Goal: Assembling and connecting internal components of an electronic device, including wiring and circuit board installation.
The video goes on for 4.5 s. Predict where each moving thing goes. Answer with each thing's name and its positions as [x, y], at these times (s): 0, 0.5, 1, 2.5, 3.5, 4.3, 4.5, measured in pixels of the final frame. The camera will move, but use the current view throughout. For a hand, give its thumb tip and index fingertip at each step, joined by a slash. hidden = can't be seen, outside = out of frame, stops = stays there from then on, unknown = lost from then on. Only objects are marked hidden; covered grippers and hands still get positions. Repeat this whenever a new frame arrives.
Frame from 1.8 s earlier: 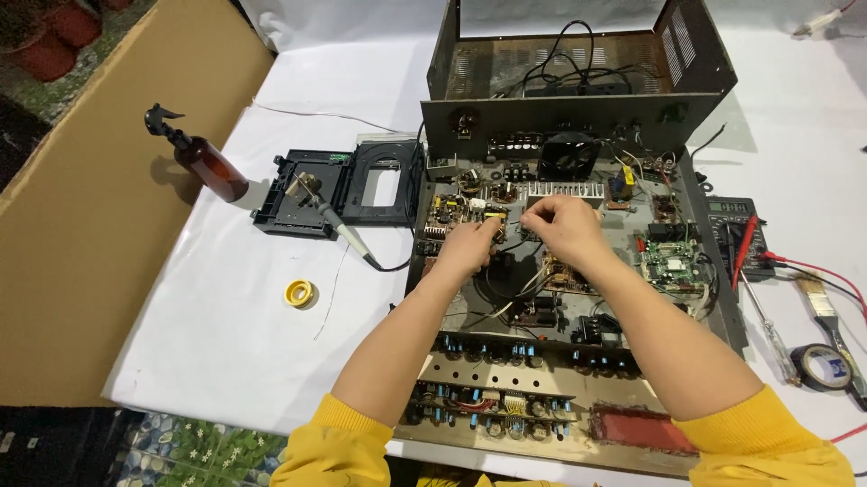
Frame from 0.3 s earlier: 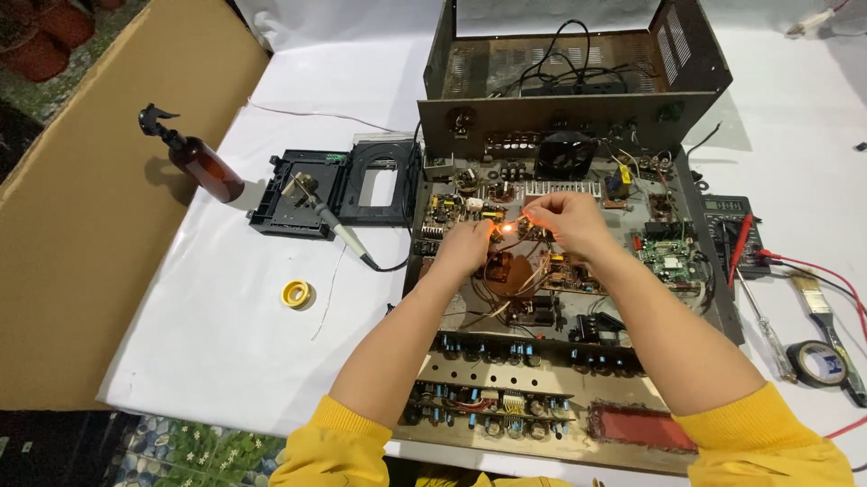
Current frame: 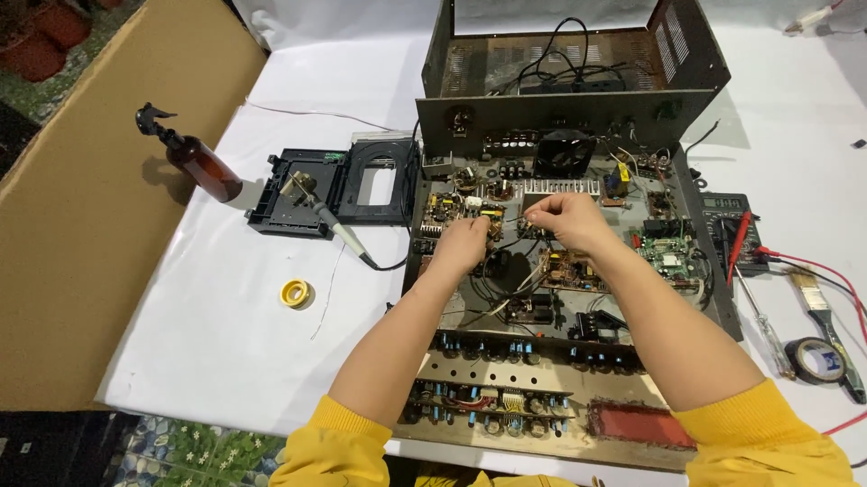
left hand: [484, 219]/[488, 246] [492, 208]/[484, 221] [508, 226]/[502, 216] [513, 236]/[507, 220] [491, 217]/[494, 237] [482, 220]/[495, 248] [483, 219]/[494, 248]

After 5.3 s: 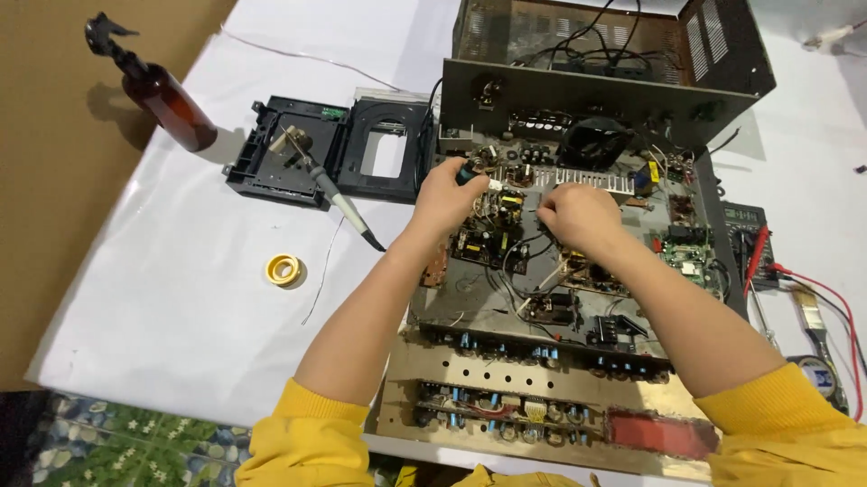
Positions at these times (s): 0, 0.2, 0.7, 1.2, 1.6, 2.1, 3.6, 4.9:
small teal lighter: [466, 173] [453, 170] [457, 171] [458, 177] [460, 176] [432, 166] hidden hidden
thin black wire with sleeved joint: [542, 225] hidden hidden hidden hidden hidden hidden [512, 184]
left hand: [483, 177]/[463, 162] [466, 170]/[448, 156] [464, 174]/[461, 159] [463, 178]/[466, 170] [469, 177]/[462, 165] [456, 162]/[440, 155] [469, 223]/[476, 214] [479, 185]/[486, 187]
right hand: [541, 210]/[547, 216] [540, 185]/[544, 189] [541, 178]/[553, 177] [539, 181]/[553, 182] [537, 180]/[550, 179] [537, 167]/[548, 167] [537, 177]/[545, 186] [521, 184]/[524, 188]

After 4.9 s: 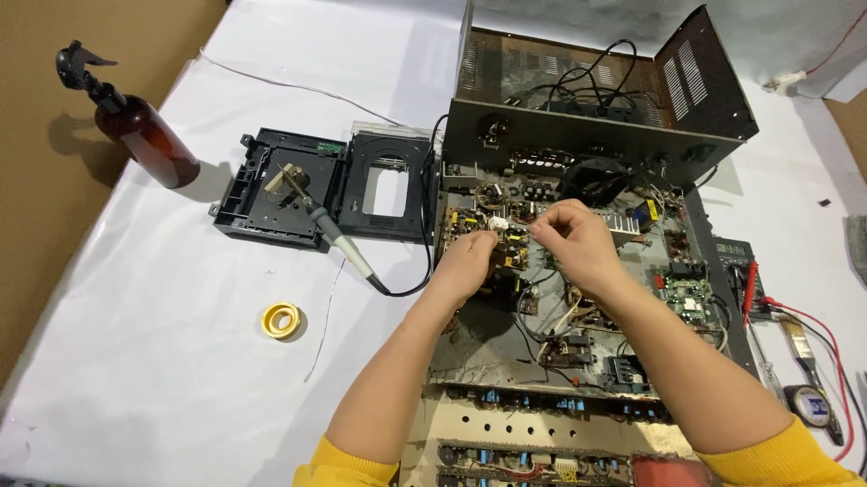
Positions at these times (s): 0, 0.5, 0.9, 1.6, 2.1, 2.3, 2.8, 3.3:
small teal lighter: hidden hidden hidden [503, 263] [506, 279] [506, 279] [506, 279] [475, 232]
thin black wire with sleeved joint: [524, 227] [519, 226] [521, 231] [545, 271] [531, 276] [530, 275] [529, 274] [541, 274]
left hand: [495, 230]/[496, 228] [496, 228]/[494, 234] [491, 238]/[492, 234] [509, 278]/[511, 258] [485, 287]/[503, 274] [487, 287]/[503, 273] [489, 289]/[502, 273] [496, 250]/[496, 241]
right hand: [534, 227]/[536, 231] [529, 223]/[531, 228] [529, 227]/[529, 232] [547, 249]/[551, 252] [533, 256]/[540, 257] [532, 257]/[537, 259] [532, 259]/[538, 261] [543, 248]/[546, 255]

